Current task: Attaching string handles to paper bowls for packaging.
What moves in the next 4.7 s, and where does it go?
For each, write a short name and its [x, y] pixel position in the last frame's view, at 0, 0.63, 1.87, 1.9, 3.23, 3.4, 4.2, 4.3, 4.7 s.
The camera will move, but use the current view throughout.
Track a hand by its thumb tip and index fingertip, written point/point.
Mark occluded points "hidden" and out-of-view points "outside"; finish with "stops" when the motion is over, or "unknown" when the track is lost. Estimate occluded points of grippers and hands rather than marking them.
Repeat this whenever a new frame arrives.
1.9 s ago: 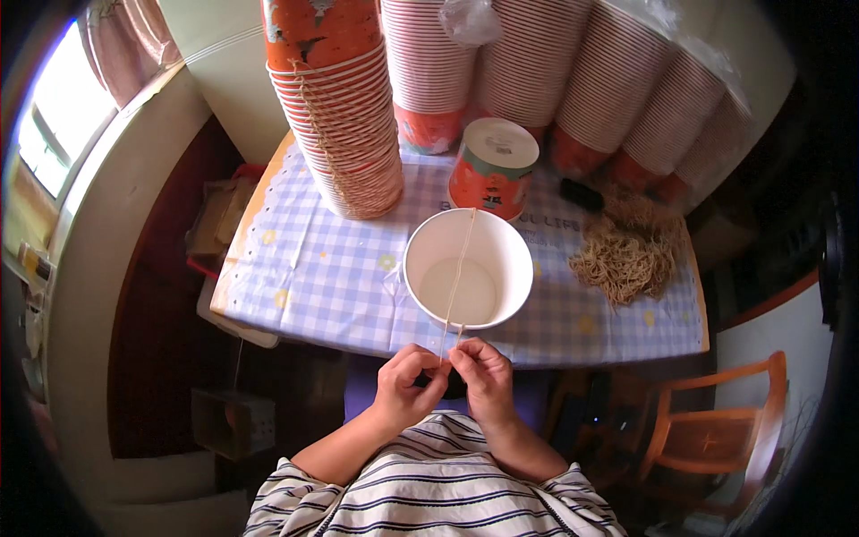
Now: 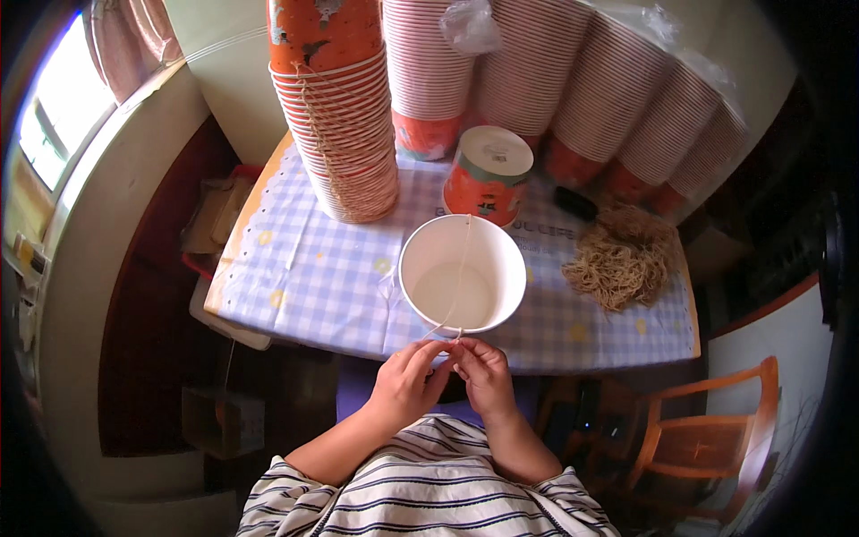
orange paper bowl with string handle: [462, 274] [462, 274] [462, 274] [462, 274] [493, 285] [493, 281] [493, 273] [487, 277] [450, 270]
twine string handle: [458, 287] [457, 281] [457, 281] [457, 280] [459, 286] [457, 276] [439, 266] [443, 272] [457, 291]
left hand: [443, 365]/[449, 345] [443, 365]/[445, 355] [444, 374]/[447, 366] [443, 374]/[447, 367] [435, 309]/[428, 264] [455, 320]/[460, 297] [434, 283]/[430, 261] [441, 264]/[441, 249] [465, 287]/[454, 285]
right hand: [458, 344]/[447, 344] [450, 350]/[449, 346] [464, 336]/[456, 335] [463, 336]/[456, 335] [534, 318]/[538, 308] [537, 316]/[542, 307] [510, 334]/[520, 321] [502, 338]/[511, 323] [497, 339]/[513, 327]

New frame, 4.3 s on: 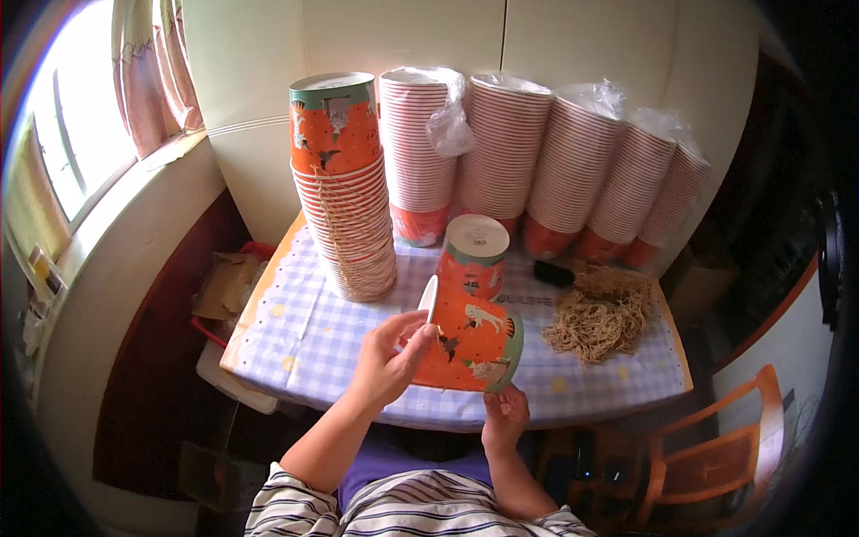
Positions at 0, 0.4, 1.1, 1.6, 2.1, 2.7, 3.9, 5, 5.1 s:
orange paper bowl with string handle: [466, 338] [434, 335] [444, 336] [450, 335] [450, 336] [447, 337] [460, 327] [497, 344] [497, 343]
twine string handle: [430, 336] [443, 353] [462, 376] [477, 375] hidden hidden hidden hidden hidden
left hand: [428, 329]/[429, 319] [450, 349]/[442, 349] [472, 381]/[473, 372] [478, 379]/[476, 374] [484, 380]/[490, 362] [479, 385]/[492, 360] [395, 323]/[395, 312] [459, 368]/[462, 374] [462, 367]/[463, 373]
right hand: [487, 393]/[495, 380] [484, 396]/[498, 385] [469, 384]/[473, 381] [482, 381]/[475, 377] [475, 382]/[470, 381] [472, 383]/[467, 379] [442, 372]/[440, 362] [537, 383]/[528, 381] [536, 383]/[528, 380]

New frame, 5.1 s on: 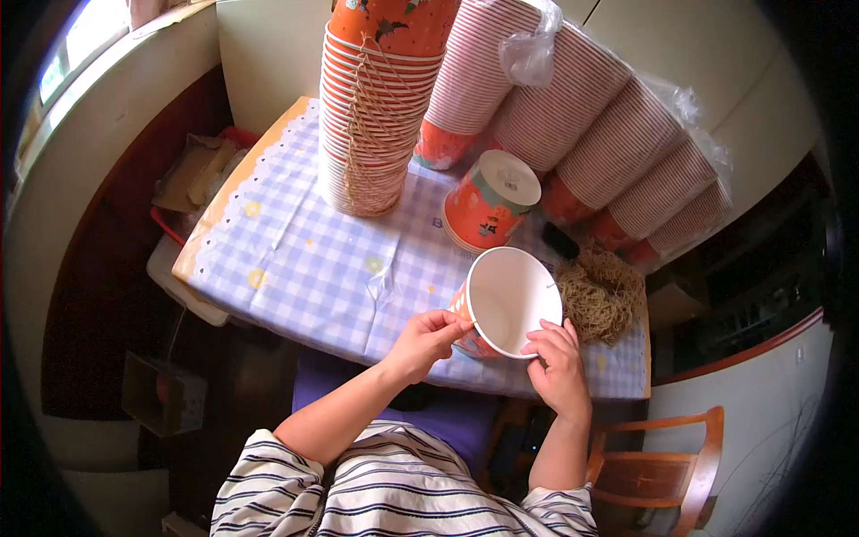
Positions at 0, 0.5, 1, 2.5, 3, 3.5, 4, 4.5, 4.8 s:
left hand: [467, 321]/[465, 329] [473, 332]/[470, 338] [479, 333]/[481, 337] [476, 333]/[475, 337] [461, 325]/[465, 305] [484, 352]/[498, 333] [483, 352]/[500, 347] outside outside
right hand: [537, 356]/[530, 352] [553, 341]/[545, 328] [490, 336]/[494, 316] [488, 333]/[493, 320] [536, 341]/[544, 334] [513, 339]/[516, 331] [514, 340]/[514, 335] [519, 344]/[521, 339] [520, 345]/[522, 340]

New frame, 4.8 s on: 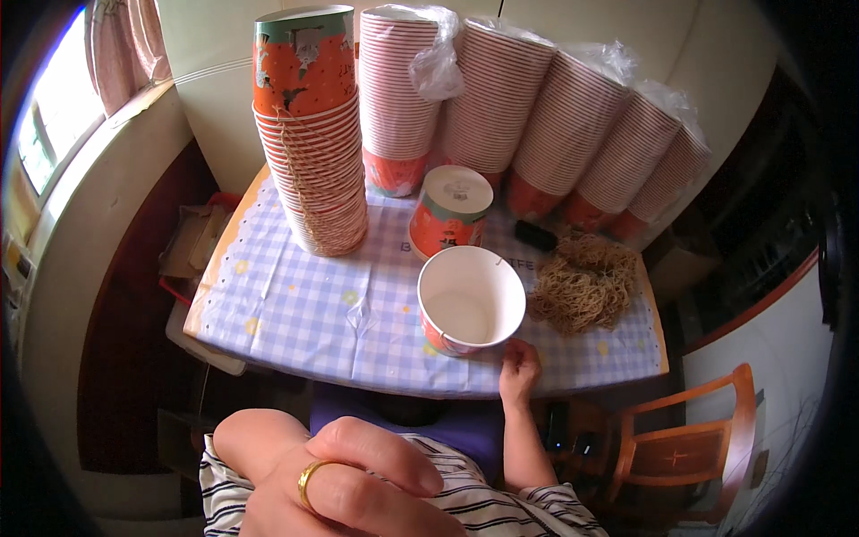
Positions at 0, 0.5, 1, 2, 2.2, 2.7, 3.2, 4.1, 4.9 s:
left hand: outside outside outside outside outside outside outside [447, 353]/[435, 346] [407, 304]/[417, 287]
right hand: [510, 347]/[511, 341] [510, 346]/[511, 342] [510, 347]/[511, 343] [510, 347]/[510, 343] [511, 348]/[510, 344] [510, 348]/[510, 344] [510, 348]/[511, 344] [504, 347]/[507, 338] [497, 338]/[498, 328]

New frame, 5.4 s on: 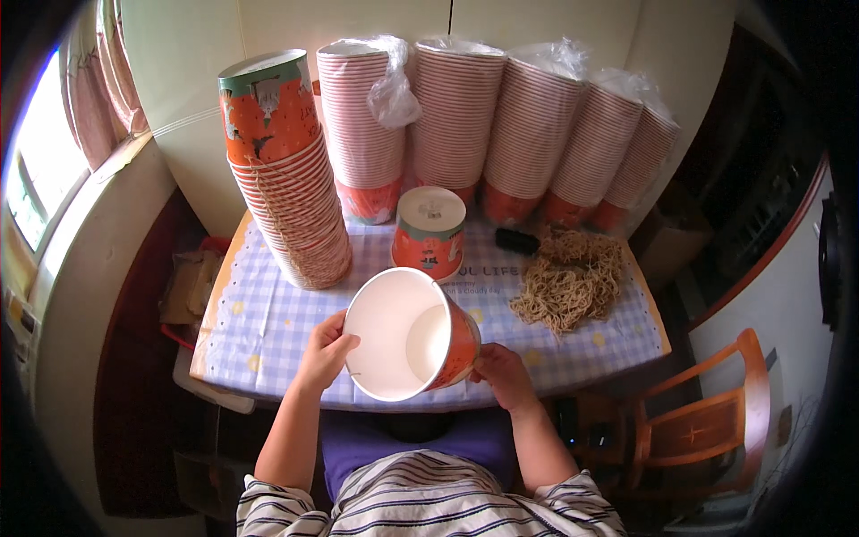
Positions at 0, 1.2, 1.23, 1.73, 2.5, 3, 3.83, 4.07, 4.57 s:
orange paper bowl with string handle: [409, 336] [277, 15] [278, 23] [260, 98] [265, 105] [266, 115] stops
twine string handle: hidden [269, 80] [275, 81] [265, 130] [270, 145] [268, 160] hidden hidden hidden
left hand: [358, 339]/[368, 314] [341, 347]/[340, 338] stops
right hand: [474, 362]/[470, 354] outside outside [308, 35]/[305, 42] [312, 61]/[313, 66] [311, 77]/[303, 73] [341, 136]/[322, 99] [404, 219]/[404, 190] [438, 240]/[446, 229]

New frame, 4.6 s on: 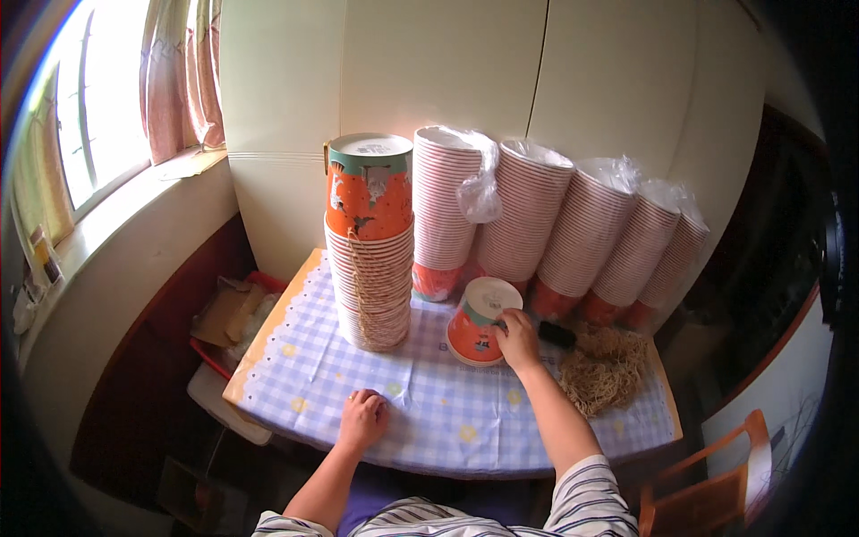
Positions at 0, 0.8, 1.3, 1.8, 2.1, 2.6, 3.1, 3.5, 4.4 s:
orange paper bowl with green base: [483, 318] [482, 354] [498, 363] [579, 343] [520, 396] [496, 385] [499, 391] [477, 401] [477, 401]
short stack of orange paper bowls: [474, 357] [439, 373] [456, 398] [490, 359] [502, 329] [495, 328] stops
left hand: [383, 408]/[384, 404] [436, 378]/[447, 382] [437, 387]/[449, 390] [446, 364]/[457, 372] [462, 340]/[467, 355] [459, 350]/[464, 352] [430, 383]/[430, 380] [358, 365]/[355, 353] [375, 307]/[337, 268]
right hand: [492, 327]/[501, 318] [509, 359]/[517, 354] [513, 363]/[521, 360] [621, 375]/[624, 360] [553, 407]/[537, 394] [527, 407]/[518, 401] [531, 418]/[529, 411] [498, 346]/[500, 319] [388, 182]/[393, 153]

